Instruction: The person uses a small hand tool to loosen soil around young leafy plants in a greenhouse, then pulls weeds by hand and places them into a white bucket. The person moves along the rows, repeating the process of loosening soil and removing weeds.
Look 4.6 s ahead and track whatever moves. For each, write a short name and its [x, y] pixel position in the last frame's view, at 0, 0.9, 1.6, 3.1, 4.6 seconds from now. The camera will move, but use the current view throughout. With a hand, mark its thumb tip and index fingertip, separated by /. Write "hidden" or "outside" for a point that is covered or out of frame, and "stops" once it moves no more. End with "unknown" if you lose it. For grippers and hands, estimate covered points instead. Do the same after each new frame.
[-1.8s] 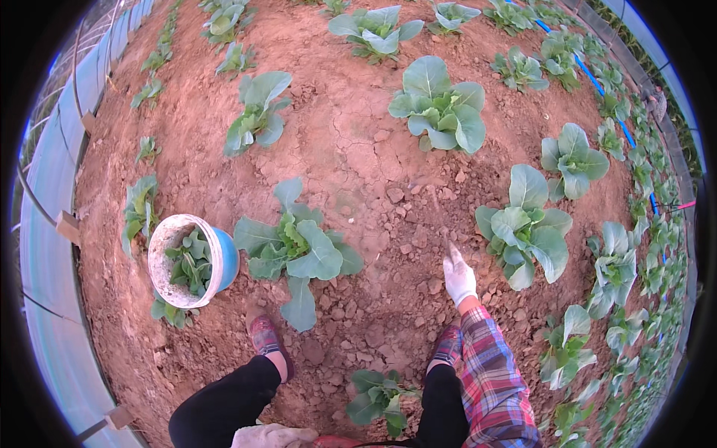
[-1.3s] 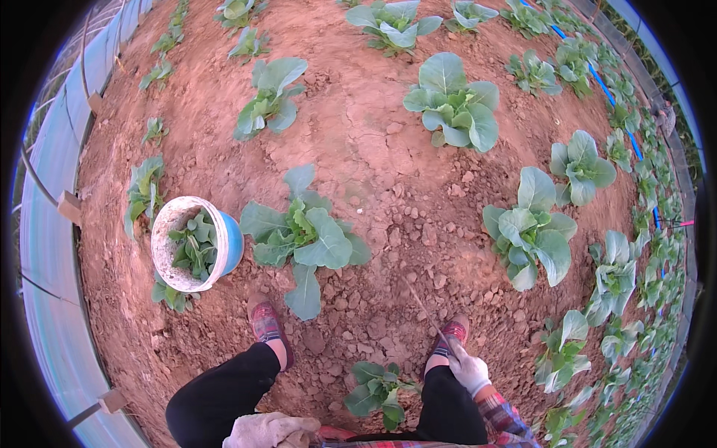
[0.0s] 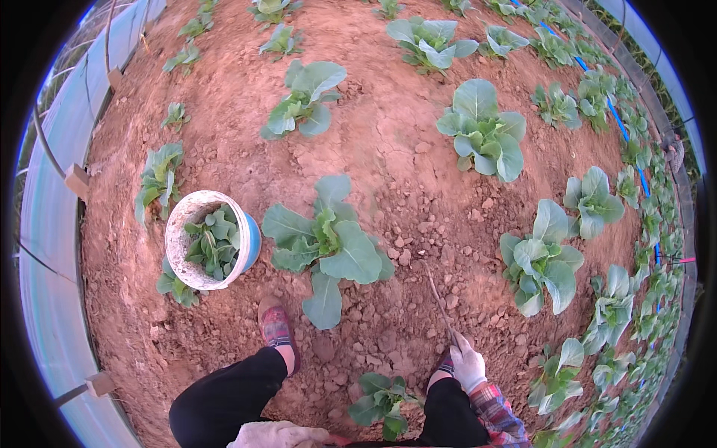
small hand hoe: [440, 304] [425, 224] [431, 200] [419, 213] [403, 232]
right hand: [453, 348]/[457, 332] [435, 267]/[443, 253] [437, 232]/[444, 223] [426, 256]/[432, 247] [426, 269]/[432, 259]

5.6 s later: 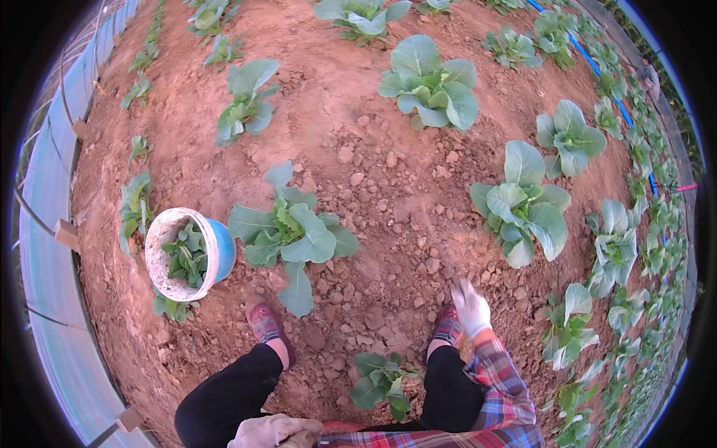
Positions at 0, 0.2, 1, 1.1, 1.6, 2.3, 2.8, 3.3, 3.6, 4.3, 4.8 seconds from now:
small hand hoe: [448, 263] [445, 276] [465, 284] [459, 277] [471, 271] [461, 286] [479, 185] [459, 173] [471, 185] [456, 179] [459, 173]
left hand: [301, 437]/[315, 427] [300, 434]/[310, 425] [286, 416]/[293, 407] [284, 419]/[293, 408] [288, 421]/[303, 406] [290, 418]/[299, 409] [298, 417]/[310, 407] [284, 417]/[293, 403] [293, 414]/[305, 400] [301, 419]/[312, 404] [302, 420]/[316, 407]
right hand: [453, 293]/[456, 284] [459, 322]/[465, 311] [471, 326]/[476, 318] [467, 317]/[472, 309] [475, 325]/[481, 315] [470, 325]/[474, 317] [470, 199]/[475, 202] [449, 186]/[459, 179] [457, 215]/[470, 205] [447, 216]/[461, 201] [450, 209]/[462, 197]

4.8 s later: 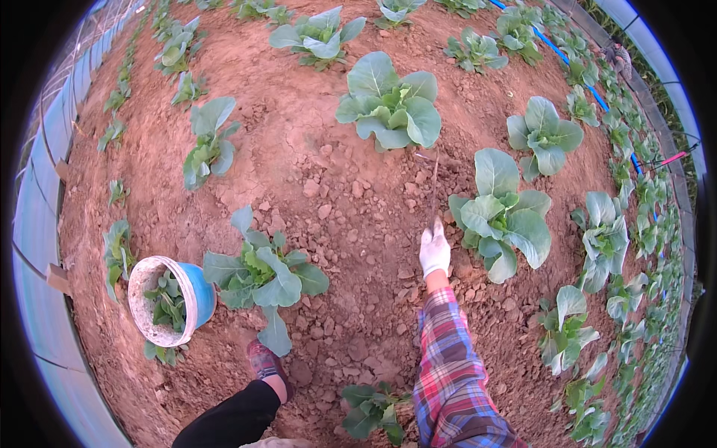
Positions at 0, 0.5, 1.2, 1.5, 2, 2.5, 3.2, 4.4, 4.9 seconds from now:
small hand hoe: [434, 193] [430, 201] [406, 275] stops
left hand: outside/[304, 444] outside/[292, 443] [286, 447]/[295, 436] outside/[292, 436] [291, 446]/[298, 434] [292, 445]/[299, 436] [299, 443]/[306, 434] stops
right hand: [427, 231]/[438, 217] [419, 240]/[431, 233] [500, 213]/[500, 205] [484, 236]/[480, 238] [476, 235]/[494, 240] [485, 232]/[502, 236] [480, 235]/[500, 232] [483, 233]/[499, 236] [479, 231]/[490, 232]

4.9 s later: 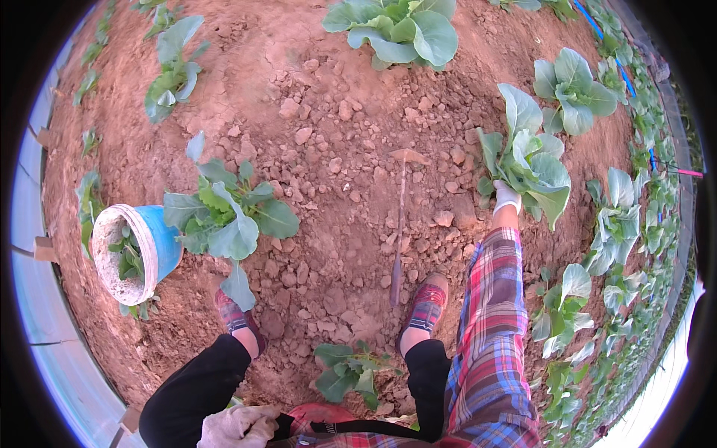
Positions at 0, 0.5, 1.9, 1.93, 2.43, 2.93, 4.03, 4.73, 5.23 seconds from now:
bunch of green stems and leaves: [235, 403] [236, 404] [276, 417] [276, 417] [276, 426] [281, 427] [286, 428] [324, 414] [113, 289]
left hand: [258, 423]/[267, 409] [259, 425]/[267, 411] [267, 427]/[258, 394] [267, 426]/[257, 393] [269, 433]/[256, 393] [271, 434]/[261, 395] [276, 435]/[268, 398] outside/[289, 428] [97, 350]/[79, 336]
right hand: [493, 177]/[504, 181] [498, 177]/[507, 174] [463, 220]/[462, 219] [481, 213]/[479, 212] [506, 183]/[503, 179] [506, 184]/[506, 185] [503, 181]/[504, 185] [326, 438]/[305, 422] [222, 414]/[219, 394]

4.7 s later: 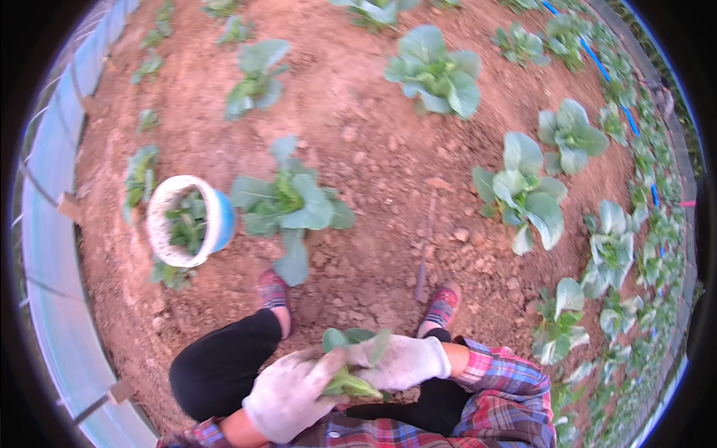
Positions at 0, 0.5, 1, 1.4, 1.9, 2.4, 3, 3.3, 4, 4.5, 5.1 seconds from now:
bunch of green stems and leaves: [347, 379] [169, 242] [185, 228] stops
leafy shoot with round leaves: hidden hidden hidden hidden hidden hidden hidden hidden [319, 188] [312, 187] [327, 201]
left hand: [340, 404]/[338, 352] [153, 276]/[138, 258] [239, 233]/[240, 233] [250, 237]/[254, 237] [292, 248]/[293, 234] [265, 238]/[267, 229] [258, 234]/[262, 227] [257, 235]/[262, 228] [258, 245]/[262, 230] [256, 241]/[262, 235] [264, 251]/[265, 234]
right hand: [359, 379]/[340, 369] [297, 320]/[291, 311] [360, 250]/[356, 249] [306, 225]/[317, 198] [285, 264]/[288, 249] [333, 216]/[330, 210] [309, 215]/[314, 201] [317, 208]/[320, 201] [317, 201]/[321, 197] [319, 204]/[316, 195] [316, 204]/[314, 202]

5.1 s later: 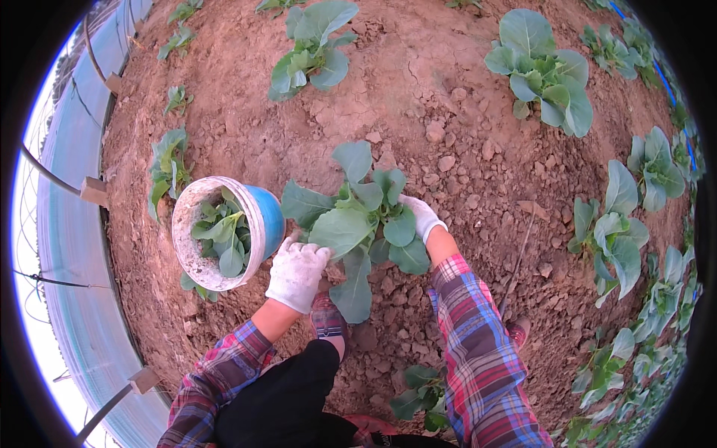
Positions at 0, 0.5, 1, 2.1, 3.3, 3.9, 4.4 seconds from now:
small hand hoe: [520, 259] [520, 259] [520, 259] [511, 252] [492, 178] [457, 130] [436, 127]
leafy shoot with round leaves: [394, 199] [422, 189] [361, 310] [222, 232] stops
left hand: [326, 275]/[327, 254] [326, 271]/[327, 257] [349, 335]/[370, 293] [342, 320]/[328, 320] [345, 318]/[333, 316] stops
right hand: [387, 210]/[384, 205] [410, 217]/[408, 213] [340, 327]/[331, 310] [495, 294]/[496, 295] [497, 225]/[501, 224] [462, 178]/[467, 159] [447, 182]/[454, 161]

